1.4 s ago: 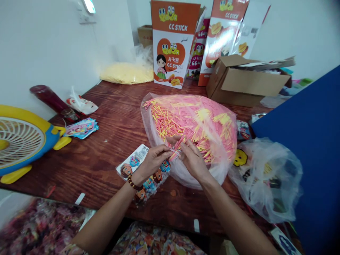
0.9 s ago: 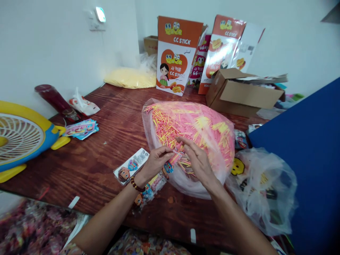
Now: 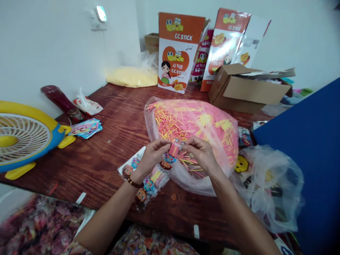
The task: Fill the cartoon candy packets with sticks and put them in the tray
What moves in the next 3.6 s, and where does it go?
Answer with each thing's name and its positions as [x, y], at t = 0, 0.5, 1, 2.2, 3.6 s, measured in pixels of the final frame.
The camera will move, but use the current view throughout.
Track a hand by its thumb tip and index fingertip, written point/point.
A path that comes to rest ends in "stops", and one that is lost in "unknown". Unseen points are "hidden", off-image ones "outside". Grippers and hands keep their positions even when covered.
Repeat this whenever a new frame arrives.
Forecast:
cartoon candy packet: [169, 156] [163, 161] [148, 177] [149, 181] [149, 181]
bunch of mostly pink sticks: [174, 149] [168, 152] [154, 167] [154, 172] [154, 172]
left hand: [172, 148]/[172, 145] [171, 160]/[168, 162] [153, 172]/[151, 172] [142, 153]/[138, 151] [140, 149]/[137, 149]
right hand: [182, 146]/[184, 149] [175, 149]/[176, 151] [162, 164]/[164, 170] [206, 152]/[204, 151] [198, 150]/[198, 152]

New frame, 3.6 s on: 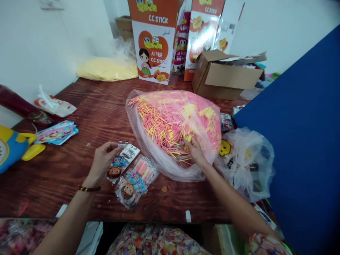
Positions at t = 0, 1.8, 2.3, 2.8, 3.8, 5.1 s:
cartoon candy packet: [120, 162] [125, 161] [125, 161] [125, 161] [125, 161] [150, 173]
bunch of yellow sticks: [189, 140] [181, 145] [184, 145] [188, 145] hidden [168, 146]
left hand: [123, 148]/[120, 148] [178, 138]/[178, 140] [241, 153]/[239, 156] unknown
right hand: [184, 140]/[184, 142] [182, 150]/[182, 150] unknown

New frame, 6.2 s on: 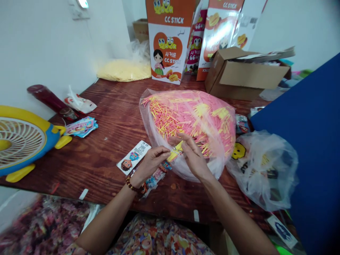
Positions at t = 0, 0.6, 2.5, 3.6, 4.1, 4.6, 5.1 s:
cartoon candy packet: [165, 164] [165, 158] [146, 175] stops
bunch of yellow sticks: [175, 152] [169, 151] [153, 165] stops
left hand: [171, 153]/[171, 157] [166, 148]/[169, 148] [138, 148]/[135, 146] [136, 145]/[132, 145] [134, 145]/[131, 147] [132, 143]/[130, 144] [132, 142]/[133, 142]
right hand: [179, 144]/[173, 136] [178, 149]/[178, 150] [206, 145]/[204, 145] [199, 139]/[198, 141] [198, 148]/[194, 149] [189, 141]/[187, 140] [193, 143]/[192, 143]

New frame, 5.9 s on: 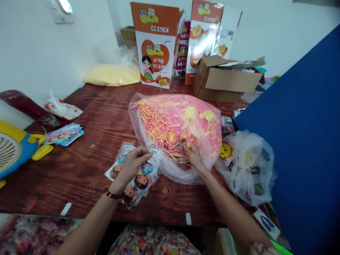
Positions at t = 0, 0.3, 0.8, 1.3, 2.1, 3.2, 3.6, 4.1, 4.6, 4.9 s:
cartoon candy packet: [147, 169] [150, 170] [125, 160] [139, 169] [150, 169] [155, 155] [152, 154] [147, 161] [139, 172] [143, 177]
bunch of pink and yellow sticks: [188, 145] [174, 143] [171, 147] [165, 138] [170, 141] [160, 147] [156, 147] [152, 150] [146, 160] [147, 167]
left hand: [154, 155]/[150, 157] [157, 154]/[154, 160] [125, 147]/[128, 145] [148, 153]/[145, 157] [158, 153]/[156, 160] [157, 145]/[159, 145] [154, 144]/[156, 143] [155, 157]/[153, 157] [144, 166]/[142, 164] [139, 169]/[138, 163]
right hand: [183, 144]/[183, 146] [171, 145]/[170, 146] [167, 149]/[167, 152] [156, 146]/[153, 147] [167, 134]/[159, 138] [168, 143]/[166, 142] [165, 141]/[165, 143] [158, 146]/[158, 147] [155, 156]/[157, 161] [157, 161]/[158, 162]

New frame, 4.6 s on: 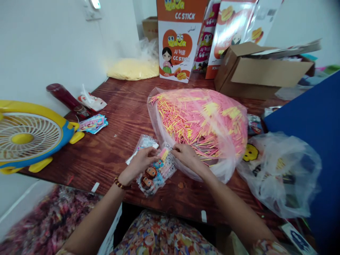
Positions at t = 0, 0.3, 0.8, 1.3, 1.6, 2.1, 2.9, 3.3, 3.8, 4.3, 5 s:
cartoon candy packet: [157, 164] [160, 169] stops
cartoon candy packet: [142, 148] [142, 148] [142, 148] [148, 148] [146, 146] [145, 142] [156, 150] [177, 158] [178, 161] [178, 160] [182, 158]
bunch of mostly pink sticks: hidden hidden hidden hidden hidden [206, 140] [209, 138] [195, 139] [212, 134] [207, 135] [199, 139]
left hand: [162, 159]/[160, 157] [156, 161]/[156, 155] [146, 144]/[140, 142] [144, 141]/[143, 141] [143, 139]/[142, 139] [142, 134]/[138, 133] [161, 140]/[156, 141] [184, 149]/[179, 153] [184, 152]/[179, 158] [184, 150]/[181, 155] [186, 147]/[185, 152]
right hand: [173, 151]/[174, 156] [174, 156]/[175, 157] [213, 141]/[211, 141] [211, 139]/[209, 138] [212, 138]/[208, 138] [201, 139]/[201, 138] [202, 137]/[202, 142] [189, 143]/[192, 147] [209, 129]/[205, 129] [206, 131]/[200, 128] [196, 136]/[189, 136]

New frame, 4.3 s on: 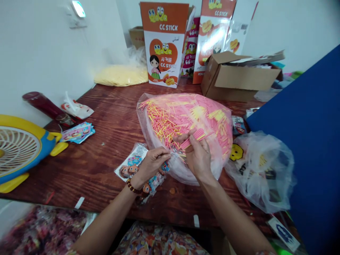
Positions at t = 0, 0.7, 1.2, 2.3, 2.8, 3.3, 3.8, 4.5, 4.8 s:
cartoon candy packet: [164, 166] [168, 164] [174, 156] [148, 176] stops
cartoon candy packet: [133, 161] [133, 161] [133, 161] [133, 161] [133, 161] [136, 154] [134, 148] [137, 149] [145, 152]
bunch of mostly pink sticks: [191, 140] [184, 144] [179, 148] [154, 163] stops
left hand: [172, 155]/[169, 160] [173, 152]/[173, 157] [176, 147]/[176, 147] [149, 160]/[151, 160] [135, 151]/[130, 151] [132, 146]/[132, 145] [128, 141]/[127, 140] [129, 140]/[124, 138] [136, 142]/[133, 140]
right hand: [190, 136]/[186, 132] [181, 140]/[175, 141] [190, 131]/[181, 130] [163, 160]/[165, 165] [195, 144]/[196, 149] [202, 146]/[198, 144] [197, 143]/[196, 143] unknown

